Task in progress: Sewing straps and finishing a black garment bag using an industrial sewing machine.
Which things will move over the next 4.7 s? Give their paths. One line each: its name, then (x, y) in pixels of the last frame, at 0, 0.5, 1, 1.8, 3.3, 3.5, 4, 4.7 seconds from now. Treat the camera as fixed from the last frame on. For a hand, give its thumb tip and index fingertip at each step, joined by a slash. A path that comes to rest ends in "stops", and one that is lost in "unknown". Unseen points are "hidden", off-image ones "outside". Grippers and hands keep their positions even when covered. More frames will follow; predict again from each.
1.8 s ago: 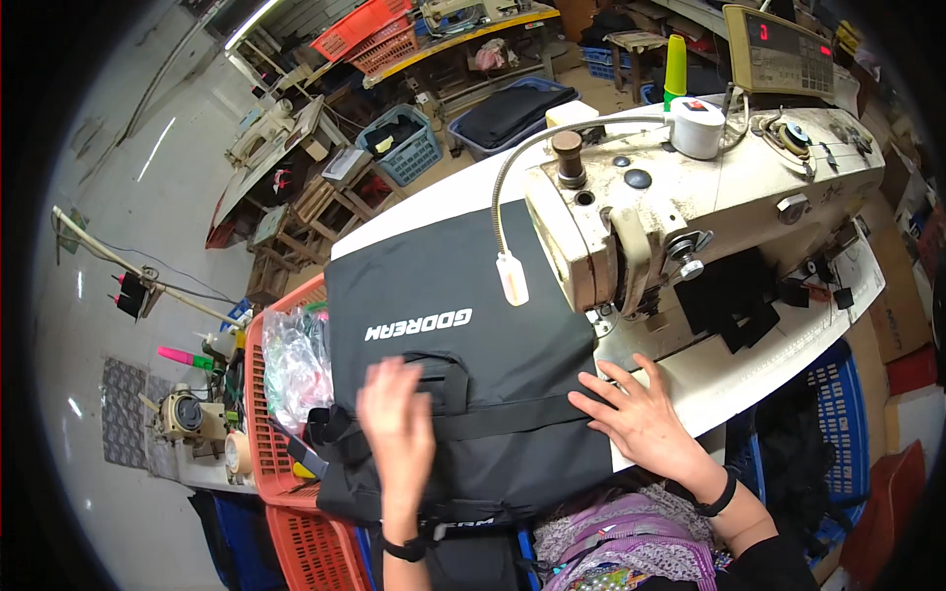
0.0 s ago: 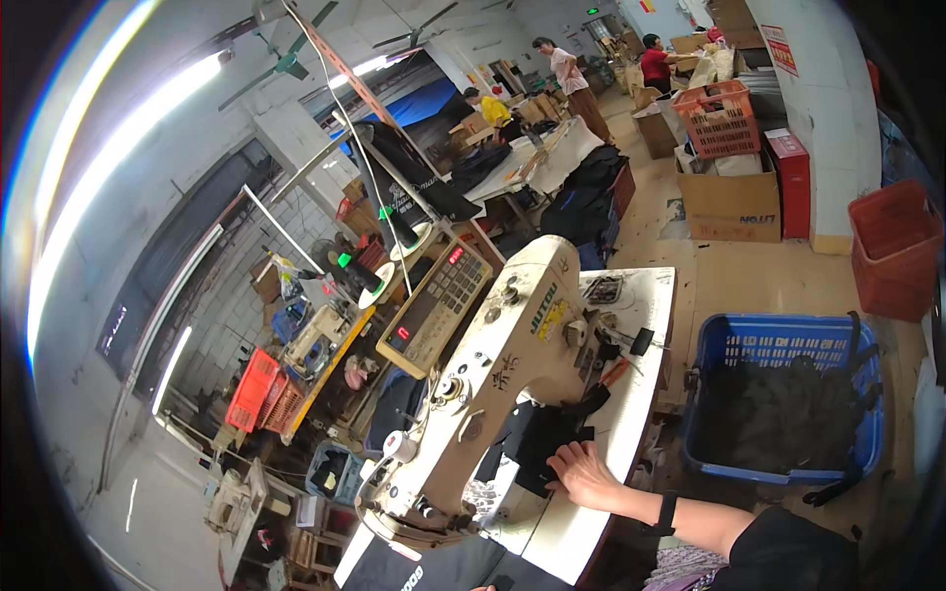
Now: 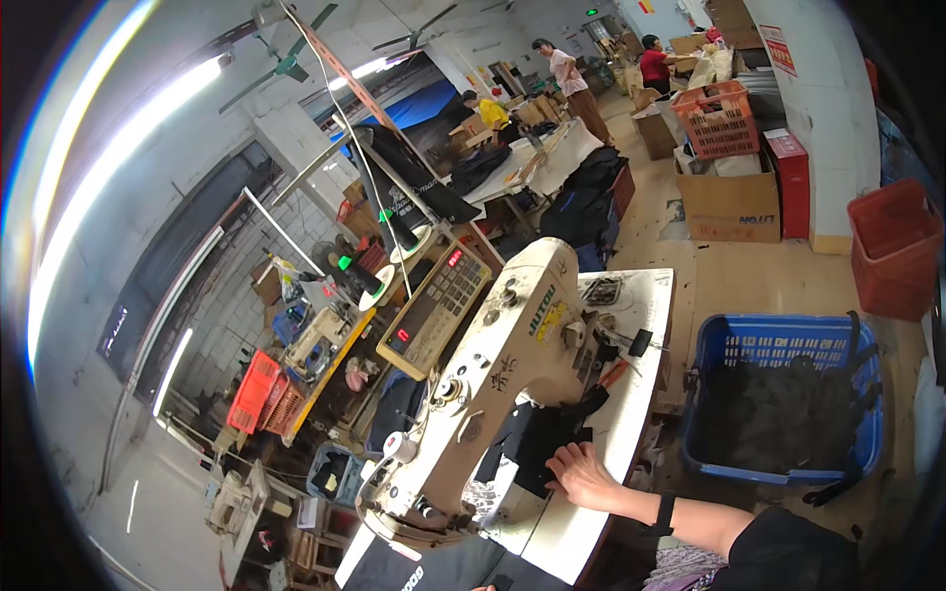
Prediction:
black GODREAM garment bag: (451, 570) (455, 589) outside outside outside stops
left hand: (490, 590)/(489, 588) (496, 587)/(487, 588) (495, 589)/(489, 590) outside (504, 559)/(498, 564) (507, 560)/(500, 564) (508, 560)/(502, 565) (509, 564)/(500, 556)
right hand: (552, 484)/(553, 467) (556, 476)/(548, 457) (560, 465)/(553, 459) (552, 489)/(549, 484) (552, 583)/(532, 569) (554, 584)/(532, 570) (556, 586)/(532, 571) (547, 575)/(526, 557)

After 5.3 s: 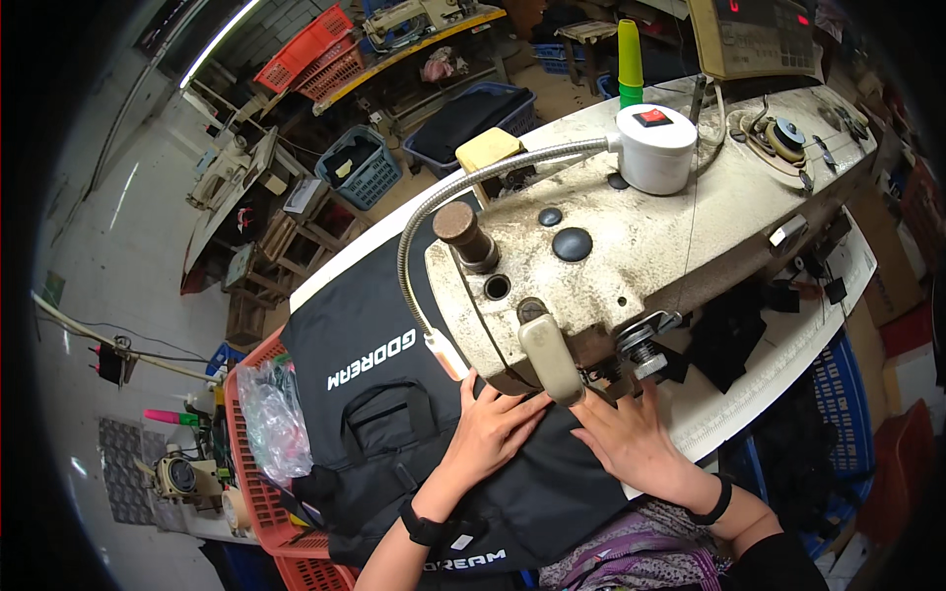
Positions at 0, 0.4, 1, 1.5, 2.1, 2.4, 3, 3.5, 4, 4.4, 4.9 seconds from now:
black GODREAM garment bag: (432, 420) (431, 412) (429, 406) (439, 408) (431, 411) (403, 446) (387, 400) (373, 229) hidden hidden hidden
left hand: (535, 417)/(552, 392) (529, 408)/(543, 385) (524, 402)/(530, 387) (506, 405)/(497, 378) (439, 568)/(457, 547) (263, 566)/(285, 538) (400, 500)/(396, 447) (421, 306)/(409, 269) (426, 458)/(413, 435) (422, 449)/(397, 419) (395, 425)/(378, 409)
right hand: (578, 435)/(571, 394) (588, 427)/(571, 396) (602, 424)/(570, 402) (597, 416)/(568, 399) (598, 415)/(571, 406) (597, 429)/(574, 430) (592, 430)/(571, 430) (570, 433)/(549, 436) (573, 423)/(551, 420) (664, 368)/(657, 355) (661, 383)/(654, 373)

